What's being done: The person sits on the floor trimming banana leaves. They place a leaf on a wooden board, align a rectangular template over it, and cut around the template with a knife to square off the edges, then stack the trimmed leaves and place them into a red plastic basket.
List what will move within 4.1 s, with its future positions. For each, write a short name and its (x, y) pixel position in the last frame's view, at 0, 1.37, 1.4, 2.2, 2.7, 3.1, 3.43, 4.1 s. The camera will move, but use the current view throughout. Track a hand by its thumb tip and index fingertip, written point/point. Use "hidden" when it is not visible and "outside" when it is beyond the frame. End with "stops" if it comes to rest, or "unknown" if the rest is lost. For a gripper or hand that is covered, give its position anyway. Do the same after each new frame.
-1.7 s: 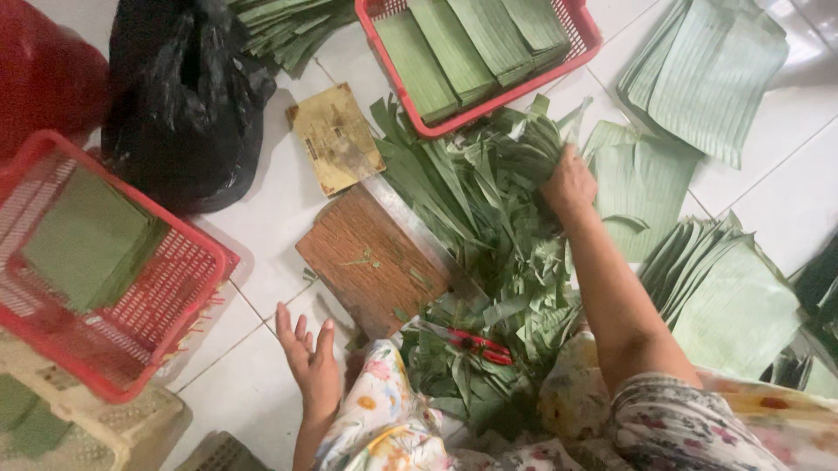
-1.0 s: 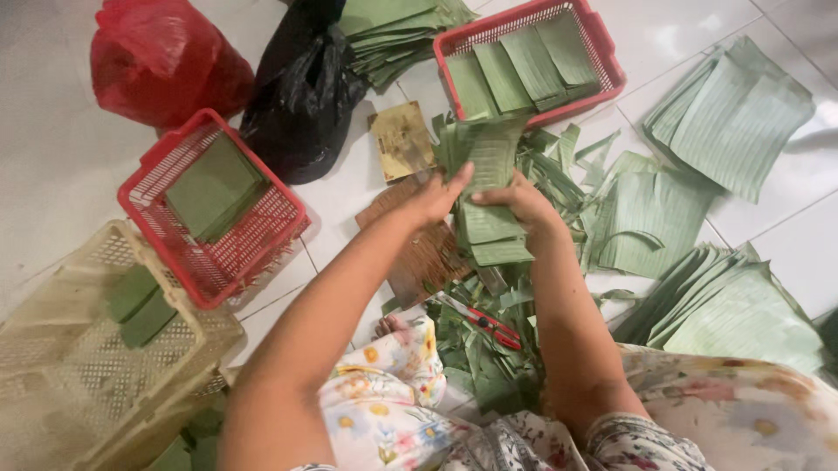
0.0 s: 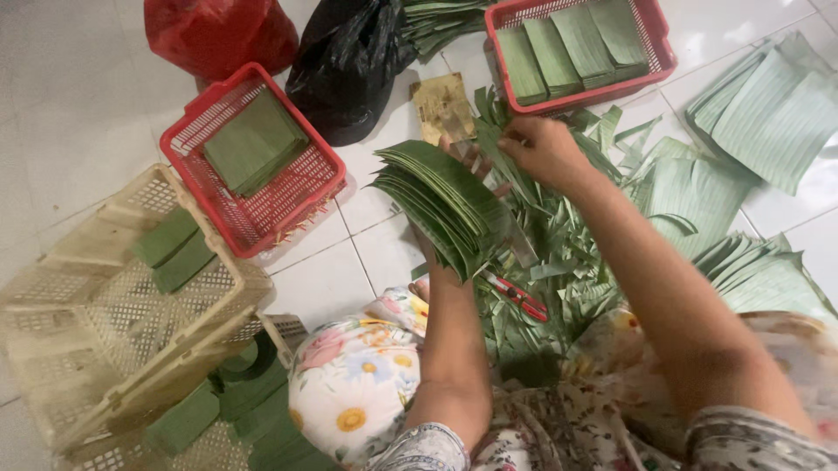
stack of trimmed banana leaves: (443, 203) (472, 191) (472, 191) (429, 202) (449, 195) (448, 184) (457, 185) (456, 186)
rectangular banana leaf piece: hidden hidden hidden (526, 148) (506, 173) stops
left hand: (432, 152)/(451, 114) (458, 194)/(470, 173) (458, 194)/(471, 173) (425, 188)/(439, 168) (436, 187)/(451, 166) (434, 185)/(449, 164) (437, 187)/(454, 166) (440, 190)/(459, 170)
right hand: (498, 150)/(503, 142) (498, 157)/(506, 148) (497, 158)/(505, 148) (535, 154)/(531, 139) (503, 150)/(506, 134) (482, 168)/(481, 146) (492, 153)/(486, 135) (499, 151)/(501, 138)

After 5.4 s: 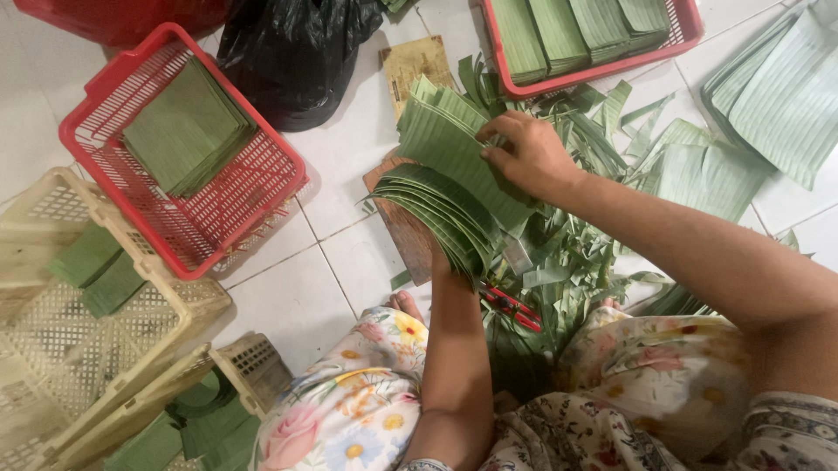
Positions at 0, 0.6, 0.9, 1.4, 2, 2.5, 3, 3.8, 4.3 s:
stack of trimmed banana leaves: (449, 181) (450, 180) (444, 179) (455, 169) (447, 183) (407, 195) (426, 185) (421, 166) (422, 169)
light green banana leaf piece: hidden hidden hidden hidden hidden (507, 145) (475, 121) stops
left hand: (425, 197)/(449, 172) (427, 198)/(454, 174) (422, 199)/(450, 174) (423, 203)/(451, 177) (395, 203)/(417, 174) (352, 209)/(382, 167) (367, 198)/(397, 159) (404, 179)/(412, 166) (426, 175)/(406, 165)
right hand: (487, 155)/(483, 137) (454, 212)/(446, 174) (467, 180)/(455, 162) (448, 212)/(447, 178) (474, 162)/(481, 153) (524, 138)/(528, 119) (459, 172)/(468, 163) (464, 176)/(464, 161) (475, 188)/(463, 167)

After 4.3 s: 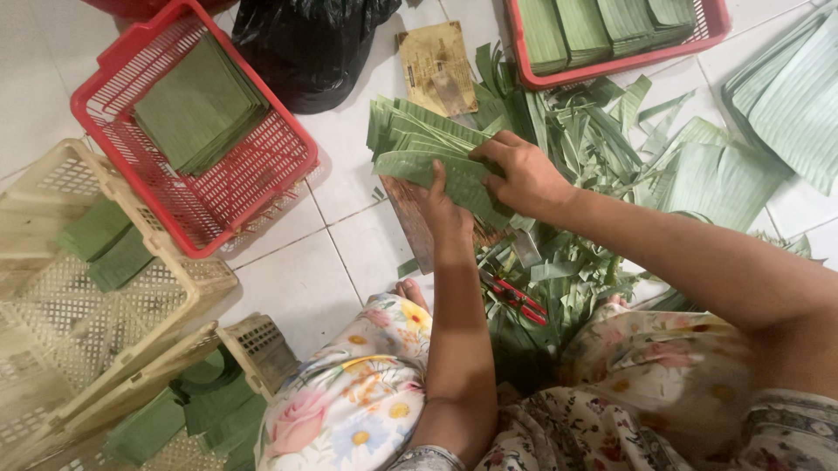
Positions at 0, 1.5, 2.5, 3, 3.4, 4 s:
stack of trimmed banana leaves: (435, 157) (396, 123) (376, 231) (367, 238) (369, 247) (376, 249)
rectangular banana leaf piece: (506, 183) (506, 183) (479, 170) (477, 170) (476, 173) (377, 157)
dark green banana leaf piece: hidden (554, 75) (484, 200) (488, 185) (476, 192) (376, 121)
left hand: (438, 163)/(418, 153) (378, 134)/(383, 122) (359, 223)/(363, 210) (349, 237)/(355, 223) (351, 246)/(357, 231) (355, 251)/(371, 237)
right hand: (488, 178)/(477, 156) (579, 48)/(583, 43) (498, 204)/(515, 167) (494, 199)/(513, 162) (501, 192)/(505, 164) (459, 189)/(461, 169)

